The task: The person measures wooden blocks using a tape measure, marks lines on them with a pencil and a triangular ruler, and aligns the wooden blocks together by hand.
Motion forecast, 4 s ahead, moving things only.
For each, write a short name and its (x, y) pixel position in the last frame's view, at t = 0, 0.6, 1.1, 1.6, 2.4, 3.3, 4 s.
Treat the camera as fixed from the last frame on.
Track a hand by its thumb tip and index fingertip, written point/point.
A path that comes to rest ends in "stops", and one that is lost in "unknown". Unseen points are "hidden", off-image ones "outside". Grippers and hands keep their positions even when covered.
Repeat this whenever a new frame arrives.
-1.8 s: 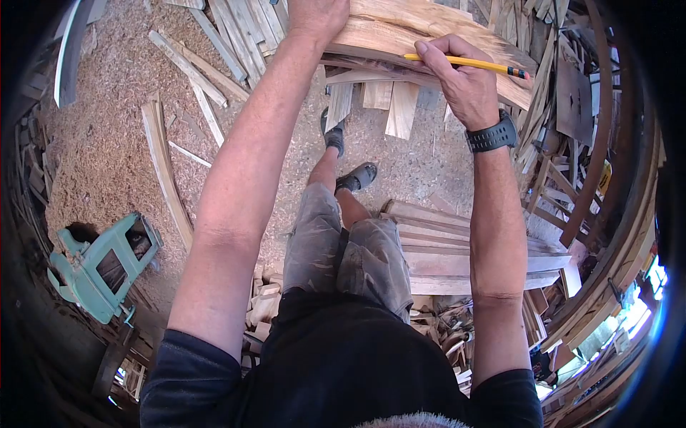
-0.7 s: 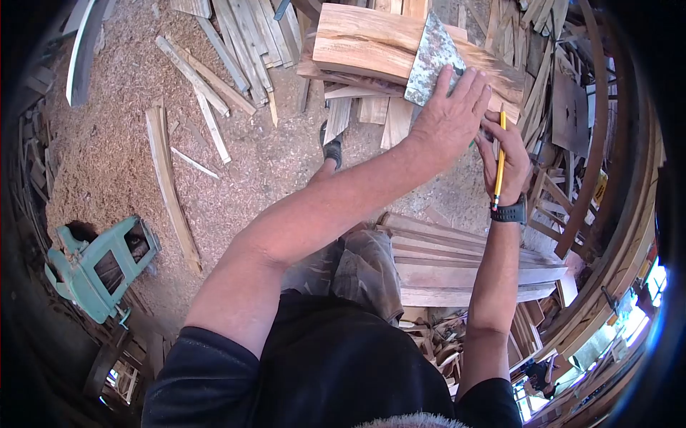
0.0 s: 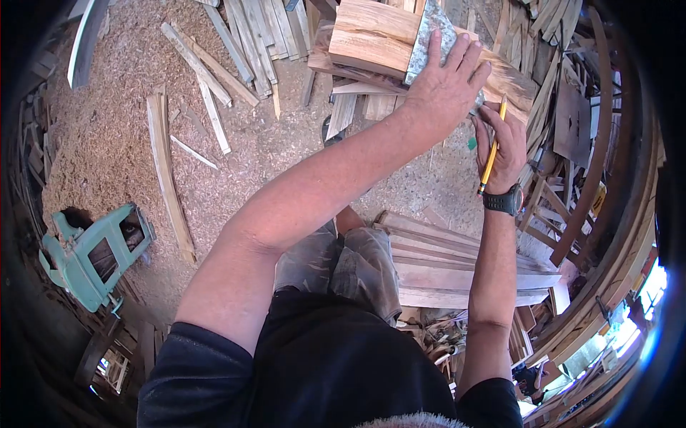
yellow pencil: (493, 148) (496, 146) (498, 146) (497, 144) (498, 143) hidden (410, 57)
mottled metal triangular ruler: (433, 51) (433, 50) (434, 50) (432, 54) (431, 55) (423, 58) (421, 64)
left hand: (462, 94)/(487, 61) (471, 93)/(493, 57) (466, 95)/(493, 58) (472, 90)/(491, 58) (451, 73)/(479, 42) (464, 79)/(470, 54) (471, 88)/(479, 73)
right hand: (479, 118)/(486, 105) (480, 117)/(487, 106) (481, 117)/(488, 107) (481, 115)/(488, 106) (481, 114)/(490, 107) (422, 33)/(418, 34) (385, 38)/(430, 58)

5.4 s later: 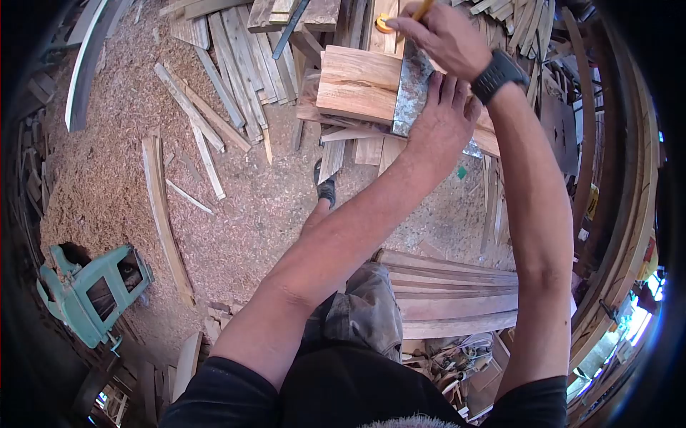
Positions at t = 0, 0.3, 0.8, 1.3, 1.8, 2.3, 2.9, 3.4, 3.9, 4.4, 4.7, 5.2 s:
yellow pencil: (422, 11) (403, 74) (415, 14) (543, 163) (533, 227) (591, 203) hidden hidden hidden hidden hidden (555, 208)
mottled metal triangular ruler: (416, 96) (404, 123) (418, 95) (451, 123) (484, 182) (564, 155) (526, 203) (504, 218) (497, 230) (492, 222) (499, 219) (530, 154)
curved light wooden block with a long dark streak: (401, 93) (401, 93) (401, 93) (401, 93) (401, 93) (421, 106) (403, 108) (336, 2) outside outside stops
left hand: (459, 123)/(470, 92) (470, 116)/(465, 83) (458, 124)/(468, 95) (498, 173)/(501, 164) (487, 247)/(492, 245) (468, 151)/(496, 96) (433, 119)/(475, 88) (347, 13)/outside outside outside outside (285, 5)/outside
right hand: (392, 25)/(409, 32) (376, 91)/(406, 96) (404, 14)/(415, 17) (518, 130)/(505, 127) (502, 196)/(500, 201) (574, 165)/(567, 149) (534, 206)/(527, 198) (511, 221)/(505, 216) (504, 232)/(497, 229) (498, 225)/(492, 222) (507, 223)/(500, 220) (537, 164)/(532, 154)

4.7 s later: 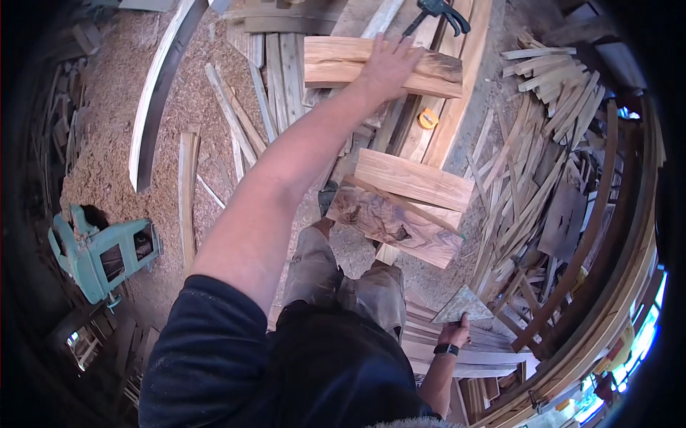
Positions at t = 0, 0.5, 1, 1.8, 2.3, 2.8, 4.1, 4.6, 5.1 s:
yellow pencil: hidden (497, 324) (498, 317) (499, 315) (500, 314) (503, 313) (502, 242) (499, 233) (482, 272)
mottled metal triangular ruler: (463, 307) (497, 278) (494, 270) (498, 272) (498, 270) (504, 266) (490, 211) (484, 205) (471, 241)
left hand: (403, 82)/(422, 45) (339, 118)/(332, 82) (290, 252)/(284, 237) (300, 227)/(295, 216) (308, 223)/(304, 212) (305, 228)/(301, 216) (348, 154)/(351, 163) (358, 156)/(359, 167) (336, 172)/(346, 179)
right hand: (467, 312)/(464, 307) (498, 288)/(500, 278) (499, 279)/(500, 268) (504, 281)/(505, 269) (502, 279)/(503, 268) (509, 276)/(509, 266) (498, 209)/(491, 199) (491, 203)/(482, 195) (478, 241)/(469, 232)

